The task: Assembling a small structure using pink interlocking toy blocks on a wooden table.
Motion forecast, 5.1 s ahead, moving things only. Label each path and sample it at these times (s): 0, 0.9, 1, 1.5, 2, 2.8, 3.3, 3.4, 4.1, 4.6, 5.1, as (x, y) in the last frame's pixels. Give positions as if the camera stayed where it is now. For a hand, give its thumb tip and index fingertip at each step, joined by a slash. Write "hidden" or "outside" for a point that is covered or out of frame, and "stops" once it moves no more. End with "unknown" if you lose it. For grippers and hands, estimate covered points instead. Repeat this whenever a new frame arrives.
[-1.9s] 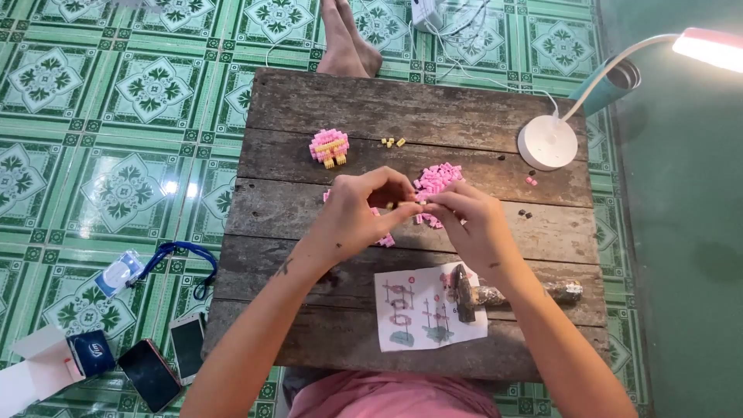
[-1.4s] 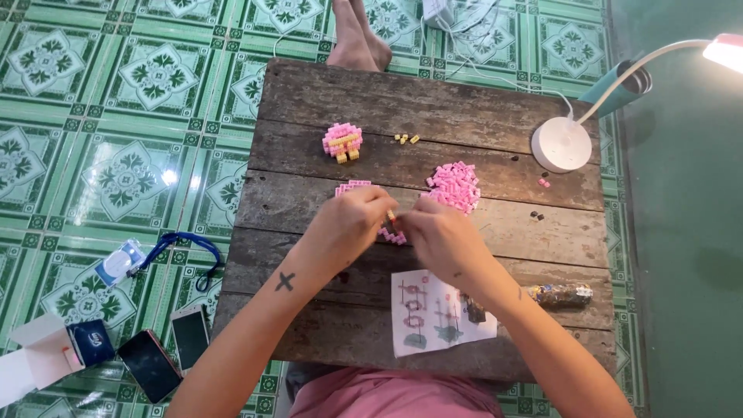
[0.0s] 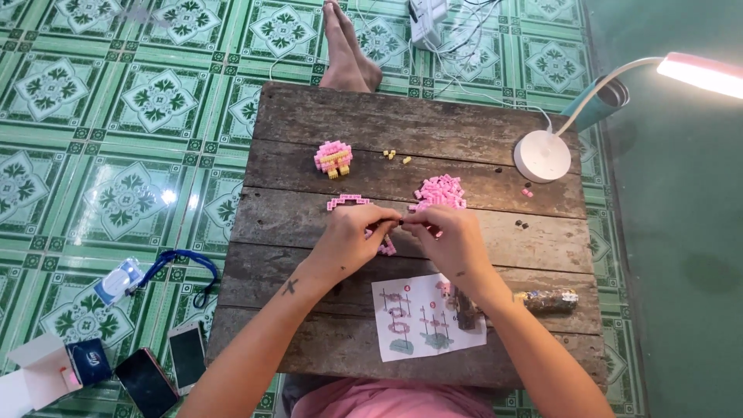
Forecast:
small yellow and black block strip: (403, 221) (399, 216) (398, 216) (383, 204) (373, 197) (384, 201) (385, 206) (389, 215) (406, 231) (398, 225) (397, 230)
left hand: (394, 222)/(406, 213) (395, 216)/(389, 207) (394, 219)/(390, 210) (380, 207)/(386, 198) (371, 197)/(373, 194) (383, 207)/(386, 195) (389, 212)/(388, 206) (391, 222)/(390, 214) (402, 233)/(411, 231) (399, 226)/(406, 221) (400, 236)/(404, 228)
right hand: (410, 224)/(403, 221) (404, 223)/(402, 236) (403, 223)/(404, 233) (388, 239)/(394, 244) (396, 157)/(393, 142) (400, 199)/(393, 185) (395, 247)/(395, 239) (407, 230)/(409, 224) (414, 241)/(416, 238) (419, 243)/(422, 235) (560, 217)/(549, 217)

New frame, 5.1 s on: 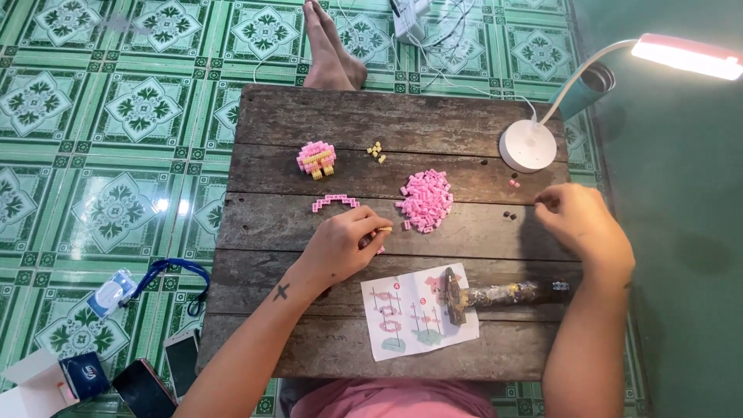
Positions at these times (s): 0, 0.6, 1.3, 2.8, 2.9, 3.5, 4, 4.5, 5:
pink arch-shaped block section: (336, 200) (336, 200) (336, 200) (336, 200) (336, 200) (336, 200) (339, 199) (342, 198) (389, 204)
tiny black blocks: (510, 215) (506, 213) hidden (490, 165) stops
left hand: (386, 235)/(390, 227) (383, 233)/(385, 225) (378, 231)/(383, 225) (381, 227)/(384, 215) (383, 229)/(385, 221) (385, 230)/(391, 226) (365, 164)/(365, 163) (338, 200)/(340, 191) (389, 210)/(394, 200)
right hand: (546, 207)/(536, 207) (517, 218)/(506, 215) (496, 171)/(491, 165) (462, 207)/(462, 199) (422, 232)/(418, 215) (402, 239)/(397, 240) (394, 169)/(406, 169) (394, 189)/(399, 183) (411, 213)/(414, 216)

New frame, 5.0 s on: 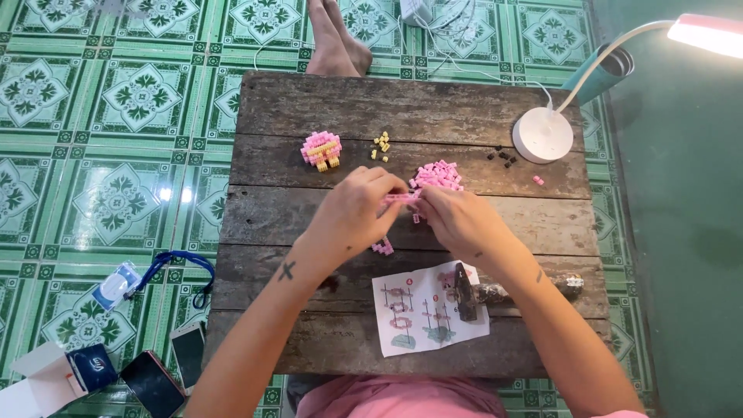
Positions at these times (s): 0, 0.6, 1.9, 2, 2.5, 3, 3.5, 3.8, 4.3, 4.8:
pink arch-shaped block section: (399, 199) (411, 194) (424, 196) (425, 194) (415, 188) (425, 195) (421, 193) (422, 194) (422, 199) (415, 194)
left hand: (399, 205)/(404, 194) (419, 192)/(425, 184) (422, 189)/(432, 178) (425, 192)/(434, 181) (413, 192)/(427, 179) (422, 202)/(430, 192) (424, 195)/(428, 181) (423, 194)/(427, 184) stops
right hand: (422, 207)/(425, 210) (418, 224)/(421, 228) (436, 188)/(435, 221) (427, 194)/(437, 219) (465, 203)/(444, 207) (435, 204)/(442, 217) (419, 241)/(415, 252) (454, 185)/(449, 197) (427, 215)/(428, 219) (482, 188)/(483, 212)

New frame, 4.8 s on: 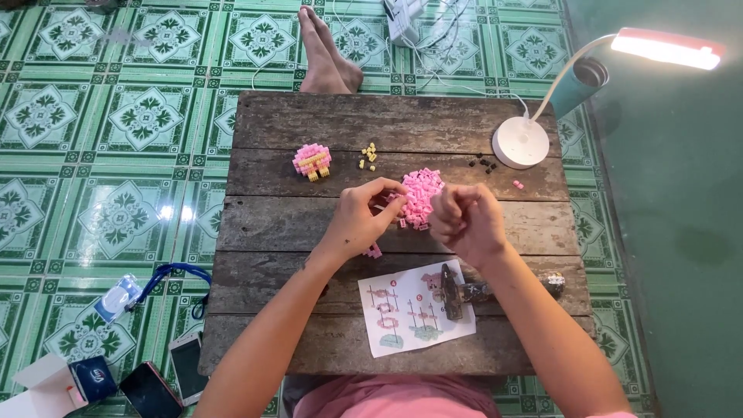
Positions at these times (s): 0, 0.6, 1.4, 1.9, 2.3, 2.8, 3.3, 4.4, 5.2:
pink block section with red-yellow bar: (373, 251) (373, 251) (373, 251) (373, 251) (373, 251) (373, 251) (373, 251) (398, 210) (402, 216)
left hand: (402, 201)/(407, 193) (405, 204)/(412, 192) (394, 184)/(400, 175) (400, 193)/(407, 181) (396, 194)/(402, 186) (408, 205)/(410, 195) (406, 202)/(410, 196) (395, 205)/(396, 196) (401, 205)/(400, 204)
right hand: (461, 191)/(463, 214) (423, 210)/(418, 210) (412, 194)/(414, 190) (414, 199)/(411, 186) (412, 208)/(413, 206) (415, 197)/(410, 195) (431, 196)/(431, 188) (419, 199)/(412, 192) (409, 206)/(406, 198)

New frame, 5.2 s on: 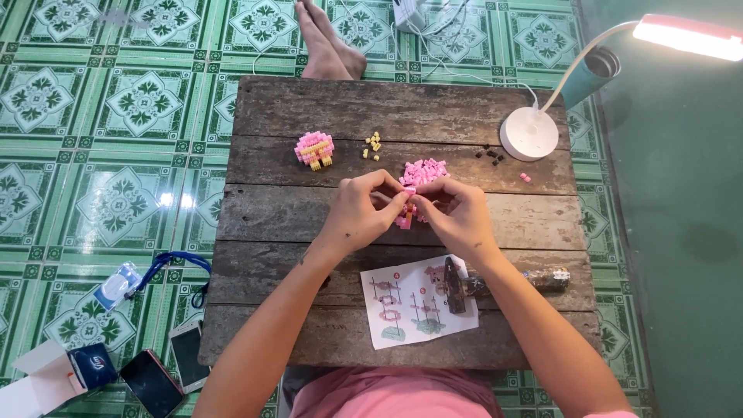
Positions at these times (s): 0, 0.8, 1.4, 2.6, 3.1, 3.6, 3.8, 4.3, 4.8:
pink block section with red-yellow bar: (406, 207) (417, 193) (418, 189) (418, 186) (422, 187) (415, 184) (416, 188) (419, 189) (401, 196)
left hand: (405, 196)/(404, 195) (405, 203)/(409, 183) (410, 202)/(410, 182) (411, 196)/(410, 180) (409, 197)/(413, 182) (398, 187)/(401, 166) (387, 199)/(396, 189) (391, 206)/(393, 193) (407, 197)/(413, 188)
right hand: (413, 197)/(410, 188) (424, 183)/(426, 174) (420, 194)/(420, 191) (420, 200)/(415, 193) (416, 193)/(421, 195) (415, 196)/(413, 197) (417, 200)/(423, 184) (411, 201)/(415, 196) (420, 200)/(421, 181)

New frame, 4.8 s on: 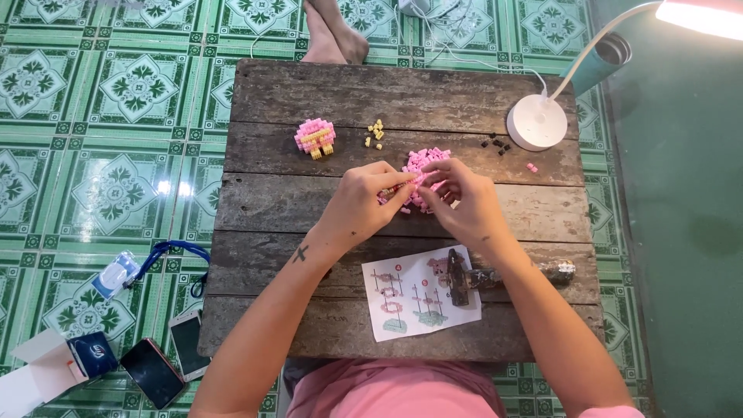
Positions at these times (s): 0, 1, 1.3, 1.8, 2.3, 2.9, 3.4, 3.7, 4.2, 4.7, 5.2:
pink block section with red-yellow bar: (404, 186) (398, 181) (401, 186) (395, 176) (403, 185) (401, 169) (415, 183) (410, 179) (412, 186) (422, 190) (412, 185)
left hand: (411, 187)/(417, 178) (403, 182)/(410, 174) (414, 188)/(421, 177) (401, 176)/(409, 168) (412, 188)/(417, 183) (400, 171)/(409, 162) (415, 185)/(407, 182) (410, 185)/(408, 178) (414, 189)/(420, 181) (418, 190)/(421, 181) (408, 184)/(416, 173)
right hand: (423, 190)/(425, 170) (438, 188)/(436, 172) (423, 190)/(418, 180) (428, 197)/(426, 189) (423, 189)/(420, 186) (445, 189)/(434, 177) (426, 192)/(415, 194) (416, 224)/(418, 234) (529, 165)/(530, 167) (476, 168)/(480, 163) (416, 216)/(417, 217)

